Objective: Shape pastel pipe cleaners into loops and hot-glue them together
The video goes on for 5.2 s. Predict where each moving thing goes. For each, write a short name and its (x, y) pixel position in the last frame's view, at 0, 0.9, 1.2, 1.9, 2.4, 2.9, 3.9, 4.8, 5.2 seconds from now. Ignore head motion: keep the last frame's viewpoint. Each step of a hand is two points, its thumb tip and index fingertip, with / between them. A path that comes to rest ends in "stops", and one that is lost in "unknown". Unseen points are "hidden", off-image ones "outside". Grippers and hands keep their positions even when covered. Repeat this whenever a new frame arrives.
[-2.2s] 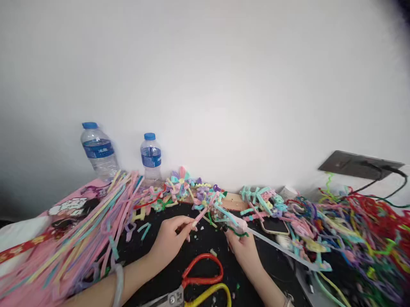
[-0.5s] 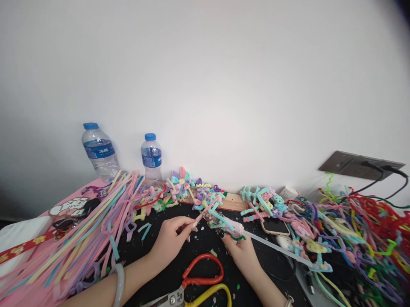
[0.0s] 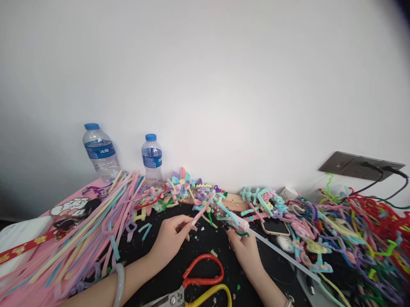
pale pink hot glue gun: (238, 223) (237, 224) (236, 224) (235, 223) (234, 224) (235, 225) (236, 226) (234, 226) (229, 236)
right hand: (228, 226)/(223, 224) (225, 228)/(222, 222) (226, 228)/(221, 221) (226, 228)/(221, 222) (225, 228)/(220, 221) (225, 229)/(221, 220) (224, 229)/(220, 220) (224, 231)/(218, 220) (219, 240)/(214, 240)

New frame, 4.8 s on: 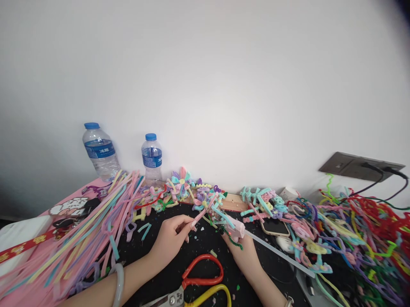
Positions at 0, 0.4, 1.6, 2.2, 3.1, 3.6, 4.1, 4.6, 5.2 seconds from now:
pale pink hot glue gun: (234, 227) (229, 236) (233, 228) (230, 232) (228, 236) (228, 236) (229, 234) (229, 232) (238, 226)
right hand: (224, 231)/(218, 221) (219, 240)/(214, 240) (223, 231)/(218, 224) (221, 235)/(216, 235) (219, 240)/(215, 242) (219, 240)/(214, 240) (219, 239)/(213, 235) (219, 236)/(214, 233) (228, 228)/(225, 222)

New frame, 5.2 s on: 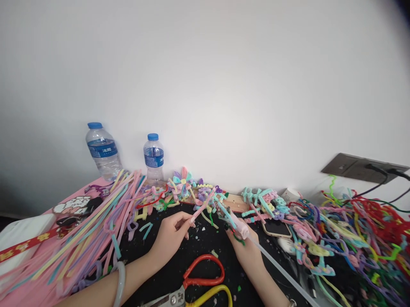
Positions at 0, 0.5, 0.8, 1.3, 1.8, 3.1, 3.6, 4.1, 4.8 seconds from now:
pink pipe cleaner: (202, 207) (208, 215) (217, 228) (221, 235) (226, 236) (212, 242) (211, 252) (209, 255) (209, 261)
pale pink hot glue gun: (239, 227) (225, 221) stops
left hand: (192, 219)/(194, 226) (196, 224)/(198, 229) (201, 232)/(201, 237) (204, 234)/(203, 237) (205, 239)/(207, 235) (205, 239)/(206, 249) (208, 256)/(208, 267) (207, 266)/(206, 275) (208, 274)/(206, 282)
right hand: (229, 229)/(226, 223) (232, 226)/(230, 214) (229, 230)/(226, 234) (227, 228)/(228, 236) (222, 229)/(227, 242) (220, 233)/(221, 237) (215, 237)/(218, 244) (213, 238)/(211, 241) (213, 242)/(217, 247)

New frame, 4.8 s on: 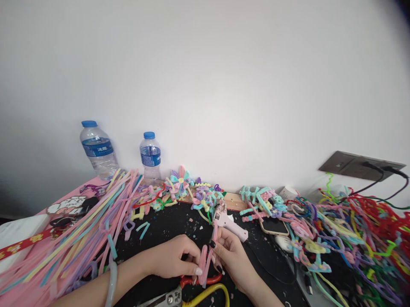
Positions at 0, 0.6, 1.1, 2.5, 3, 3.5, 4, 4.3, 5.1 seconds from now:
pink pipe cleaner: (206, 260) (205, 263) (204, 265) (206, 240) stops
left hand: (205, 273)/(203, 282) (206, 276)/(206, 287) (206, 283)/(202, 290) (201, 247)/(207, 236) (200, 239)/(207, 236) (200, 238)/(208, 235) (199, 237)/(207, 235) (199, 238)/(205, 237) (200, 240)/(207, 234)
right hand: (210, 241)/(214, 246) (207, 245)/(212, 249) (206, 246)/(213, 251) (216, 231)/(217, 240) stops

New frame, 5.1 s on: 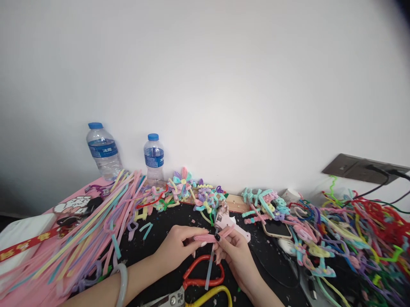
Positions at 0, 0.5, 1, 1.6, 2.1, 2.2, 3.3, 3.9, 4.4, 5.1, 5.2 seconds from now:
left hand: (202, 241)/(209, 235) (204, 241)/(209, 240) (204, 241)/(211, 235) (204, 240)/(210, 234) (204, 241)/(210, 235) (205, 240)/(210, 236) (207, 238)/(209, 230) (203, 228)/(207, 231) (204, 236)/(204, 229) stops

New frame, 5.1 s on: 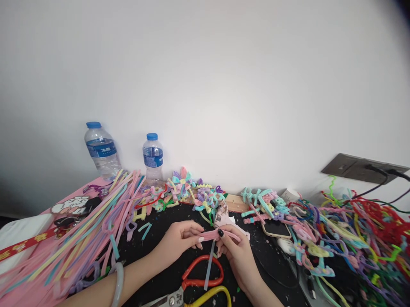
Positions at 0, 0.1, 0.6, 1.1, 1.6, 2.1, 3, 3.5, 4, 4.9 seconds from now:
left hand: (205, 239)/(204, 234) (204, 240)/(204, 234) (204, 236)/(204, 223) (200, 224)/(202, 222) (200, 229)/(199, 223) (200, 230)/(199, 221) (196, 220)/(198, 221) (197, 220)/(198, 220) (197, 226)/(198, 216) (195, 219)/(198, 221)

